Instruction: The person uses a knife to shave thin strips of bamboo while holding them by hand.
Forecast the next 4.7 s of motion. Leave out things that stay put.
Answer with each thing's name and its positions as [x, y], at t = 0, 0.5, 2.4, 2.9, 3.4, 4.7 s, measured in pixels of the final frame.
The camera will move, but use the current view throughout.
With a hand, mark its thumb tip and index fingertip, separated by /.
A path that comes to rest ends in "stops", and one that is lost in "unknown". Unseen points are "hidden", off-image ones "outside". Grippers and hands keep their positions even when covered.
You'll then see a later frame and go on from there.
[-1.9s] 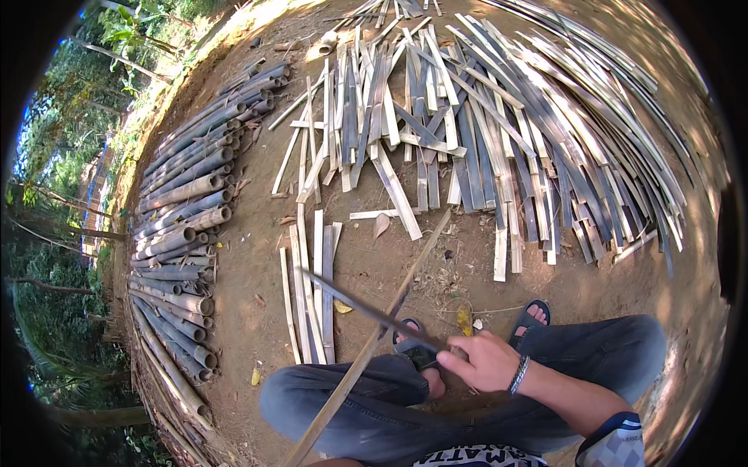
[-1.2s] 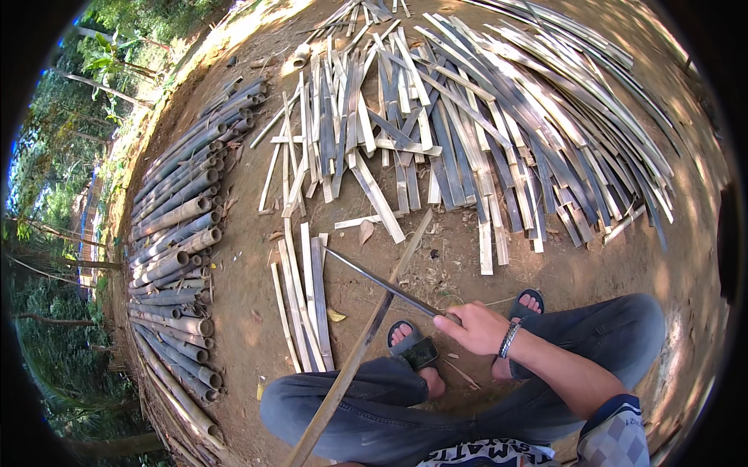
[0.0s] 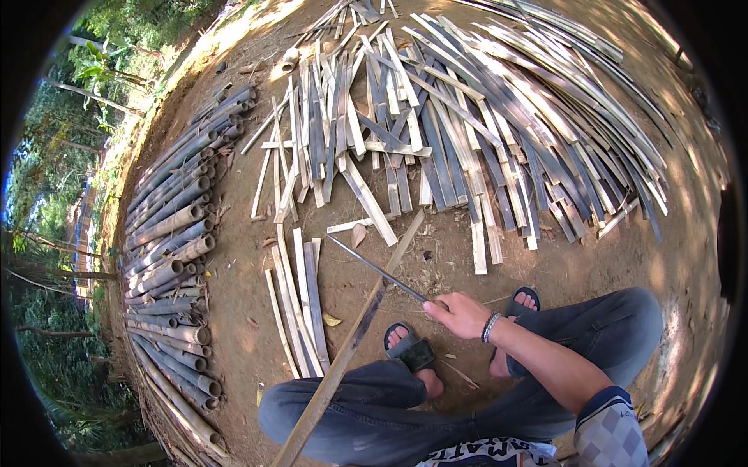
long dark machete knife: [387, 277] [384, 274] [381, 273] [383, 268] [373, 280] [407, 251]
right hand: [426, 304]/[444, 316] [422, 305]/[438, 316] [417, 312]/[432, 320] [418, 304]/[435, 313] [418, 304]/[432, 312] [428, 283]/[441, 297]

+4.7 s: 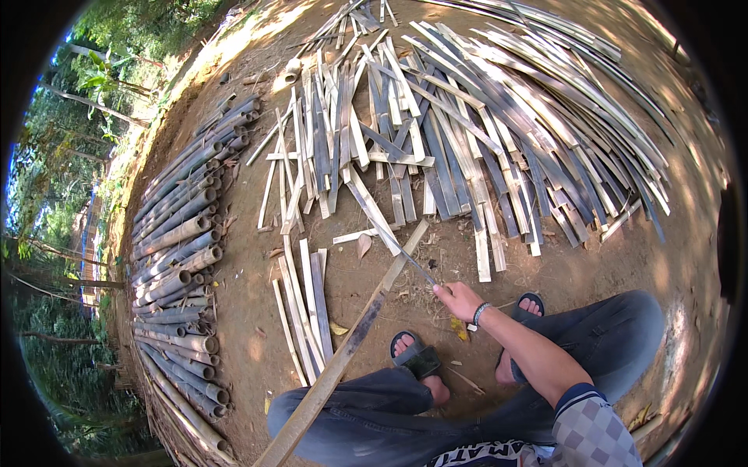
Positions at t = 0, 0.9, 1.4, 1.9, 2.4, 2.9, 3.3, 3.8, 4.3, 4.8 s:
long dark machete knife: [411, 262] [384, 293] [372, 305] [384, 288] [386, 287] [369, 340] [382, 320] [371, 326] [384, 314] [394, 307]
long bamboo strip with dark patch: [361, 327] [357, 332] [356, 334] [361, 331] [353, 335] [349, 371] [348, 369] stops
right hand: [432, 293]/[446, 306] [415, 327]/[427, 337] [411, 326]/[423, 334] [415, 322]/[428, 330] [414, 321]/[426, 330] [413, 363]/[430, 369] [413, 355]/[423, 361] [411, 351]/[416, 351] [417, 342]/[428, 349] [420, 335]/[431, 342]

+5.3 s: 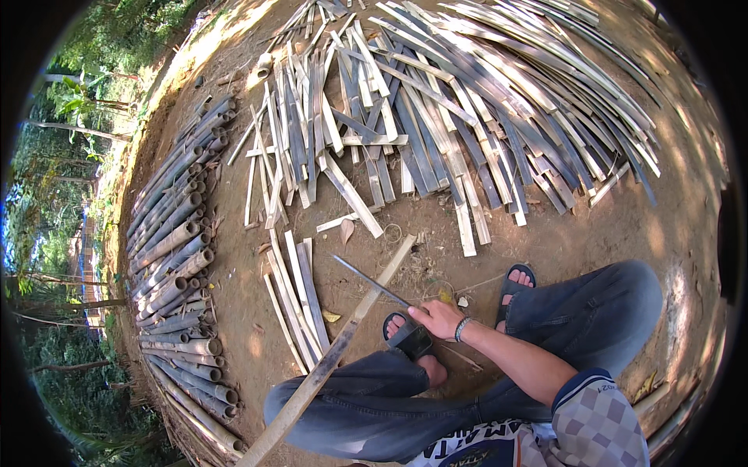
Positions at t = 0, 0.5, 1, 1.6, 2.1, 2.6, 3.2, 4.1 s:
long dark machete knife: [380, 287] [373, 291] [376, 291] [374, 293] [371, 292] [386, 278] [395, 263] [377, 277]
right hand: [410, 311]/[425, 319] [404, 319]/[416, 325] [405, 318]/[418, 324] [406, 316]/[420, 322] [408, 311]/[422, 316] [414, 299]/[429, 307] [416, 292]/[426, 304] [401, 306]/[413, 311]

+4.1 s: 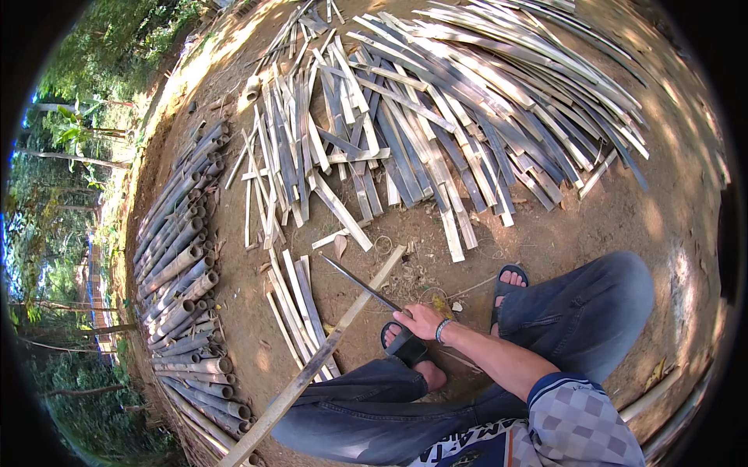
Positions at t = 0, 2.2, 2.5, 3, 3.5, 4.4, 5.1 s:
long dark machete knife: [369, 290] [355, 310] [378, 283] [379, 285] [369, 297] [367, 298] [388, 276]
right hand: [394, 315]/[407, 319] [397, 325]/[408, 328] [408, 306]/[421, 314] [407, 305]/[418, 312] [401, 318]/[412, 322] [403, 316]/[413, 320] [413, 302]/[423, 306]

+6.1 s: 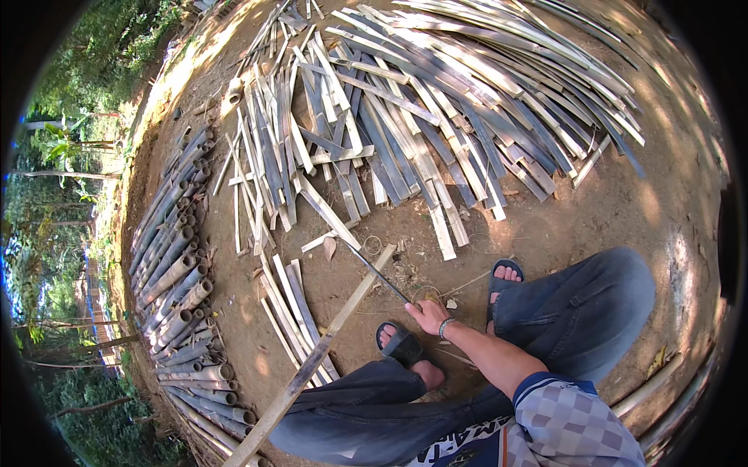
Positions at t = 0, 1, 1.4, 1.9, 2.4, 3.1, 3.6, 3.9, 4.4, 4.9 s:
long dark machete knife: [382, 277] [394, 267] [388, 269] [387, 270] [396, 269] [405, 271] [403, 262] [362, 212] [354, 46] [516, 101]
long bamboo strip with dark patch: [317, 354] [316, 355] [317, 353] [317, 354] [316, 353] [315, 353] [297, 377] [272, 425] [270, 330] [440, 276]
right hand: [407, 301]/[419, 310] [406, 295]/[420, 307] [408, 298]/[419, 309] [408, 299]/[421, 310] [409, 298]/[421, 309] [419, 297]/[428, 308] [409, 286]/[420, 298] [393, 273]/[414, 280] [557, 145]/[581, 101] [585, 193]/[599, 174]

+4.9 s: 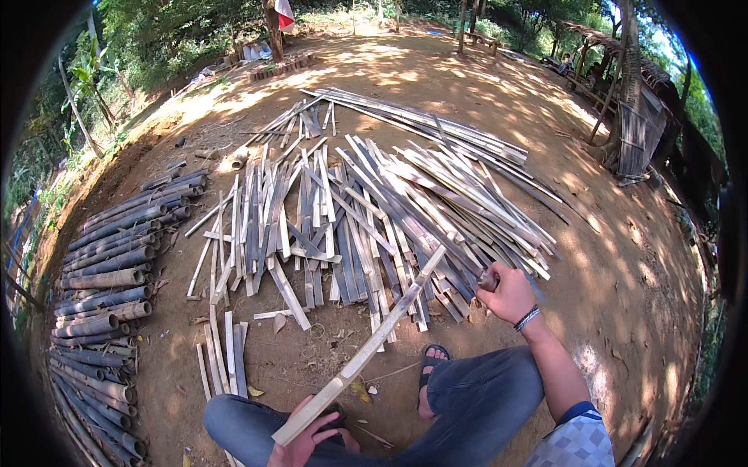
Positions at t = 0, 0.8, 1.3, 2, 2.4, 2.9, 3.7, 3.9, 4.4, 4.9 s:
long dark machete knife: [450, 239] [420, 333] [416, 343] [424, 340] [414, 365] [420, 346] [424, 315] [435, 298] [439, 293] [411, 354]
long bamboo strip with dark patch: [392, 320] [422, 326] stops
left hand: [281, 447]/[312, 399] [401, 435]/[397, 442] [400, 425]/[391, 438] stops
right hand: [481, 289]/[492, 280] [460, 354]/[476, 339] [449, 354]/[463, 345] [458, 346]/[470, 342] [455, 359]/[462, 349] [455, 347]/[465, 341] [457, 328]/[470, 327] [461, 317]/[474, 320] [459, 310]/[473, 318] [450, 359]/[460, 352]

